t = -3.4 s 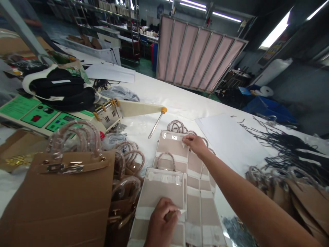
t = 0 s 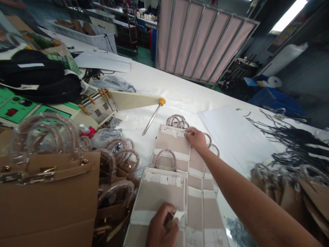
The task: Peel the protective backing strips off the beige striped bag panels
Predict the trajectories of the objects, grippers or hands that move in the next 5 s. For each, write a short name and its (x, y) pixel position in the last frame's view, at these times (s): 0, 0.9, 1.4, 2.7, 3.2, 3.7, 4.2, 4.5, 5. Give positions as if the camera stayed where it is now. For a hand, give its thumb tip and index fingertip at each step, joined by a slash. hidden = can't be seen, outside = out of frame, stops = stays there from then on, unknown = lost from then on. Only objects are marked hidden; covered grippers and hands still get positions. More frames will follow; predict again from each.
yellowish tape strip with white backing: (176, 217) outside outside (173, 216) (173, 218) (172, 220) (171, 219) (173, 216) (175, 224)
left hand: (177, 221)/(175, 221) (182, 221)/(179, 210) (182, 227)/(178, 231) (173, 216)/(177, 219) (173, 216)/(177, 219) (173, 217)/(176, 219) (174, 213)/(177, 218) (179, 217)/(178, 215) (183, 226)/(178, 218)
right hand: (186, 134)/(186, 133) (193, 143)/(195, 131) (188, 219)/(185, 222) (163, 131)/(163, 133) (162, 132)/(162, 133) (162, 133)/(165, 128) (173, 135)/(175, 128) (185, 149)/(191, 140) (187, 134)/(184, 132)

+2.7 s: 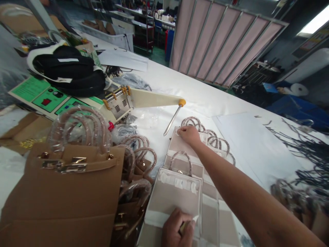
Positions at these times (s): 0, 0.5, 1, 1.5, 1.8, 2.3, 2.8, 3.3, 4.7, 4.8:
yellowish tape strip with white backing: (189, 223) (189, 225) (188, 227) (187, 225) (190, 223) (193, 233) (194, 228) (195, 231) outside outside
beige striped bag panel: (184, 151) (184, 151) (184, 151) (183, 149) (186, 151) (185, 152) (172, 153) stops
beige striped bag panel: (210, 192) (210, 192) (210, 192) (210, 192) (210, 192) (210, 192) (210, 192) (208, 188) (226, 200) (226, 200)
left hand: (189, 222)/(193, 227) (189, 222)/(192, 227) (189, 223)/(192, 226) (191, 220)/(193, 225) (197, 226)/(195, 223) (203, 236)/(194, 226) (203, 229)/(196, 231) (204, 228)/(196, 229) (218, 237)/(217, 244) (216, 232)/(213, 239)
right hand: (179, 132)/(179, 134) (178, 133)/(177, 134) (178, 134)/(181, 129) (192, 137)/(194, 131) (204, 153)/(210, 144) (208, 138)/(203, 136) (187, 140)/(184, 136) (225, 160)/(226, 152) (231, 192)/(227, 196) (232, 172)/(228, 174)

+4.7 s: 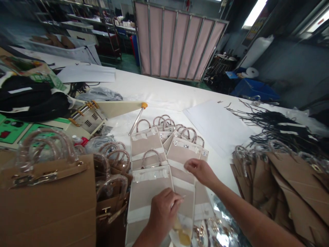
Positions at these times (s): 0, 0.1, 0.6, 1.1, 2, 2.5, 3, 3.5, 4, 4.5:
yellowish tape strip with white backing: (180, 230) (179, 227) (176, 221) (174, 221) (175, 226) (175, 226) (177, 223) (177, 217) stops
left hand: (180, 198)/(180, 204) (179, 196)/(178, 202) (176, 191)/(175, 194) (175, 190)/(172, 198) (174, 188)/(169, 199) (174, 194)/(174, 194) (173, 192)/(173, 197) stops
right hand: (187, 165)/(186, 169) (188, 151)/(187, 154) (187, 144)/(186, 145) (190, 143)/(192, 139) (175, 197)/(173, 190) (178, 189)/(176, 183) (177, 185)/(177, 188) (178, 147)/(178, 151) (175, 145)/(176, 144) (176, 145)/(181, 141)

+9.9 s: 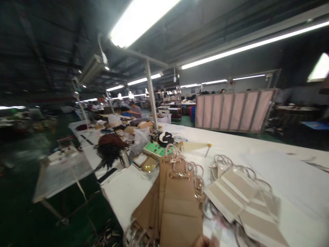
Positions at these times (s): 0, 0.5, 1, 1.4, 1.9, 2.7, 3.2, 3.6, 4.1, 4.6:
yellowish tape strip with white backing: hidden outside outside outside (280, 245) (258, 176) (259, 198) (250, 203) stops
left hand: (209, 224)/(211, 230) (268, 240)/outside outside (320, 244)/outside (276, 229)/(283, 237) (264, 145)/(254, 145) (253, 183)/(255, 186) (243, 192)/(243, 196) (244, 193)/(244, 197) (244, 195)/(244, 198)

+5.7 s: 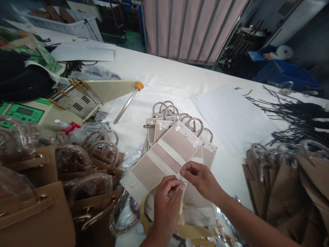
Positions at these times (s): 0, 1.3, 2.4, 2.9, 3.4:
yellowish tape strip with white backing: (182, 220) (188, 206) hidden hidden (175, 223)
right hand: (181, 172)/(184, 175) (188, 132)/(194, 131) unknown

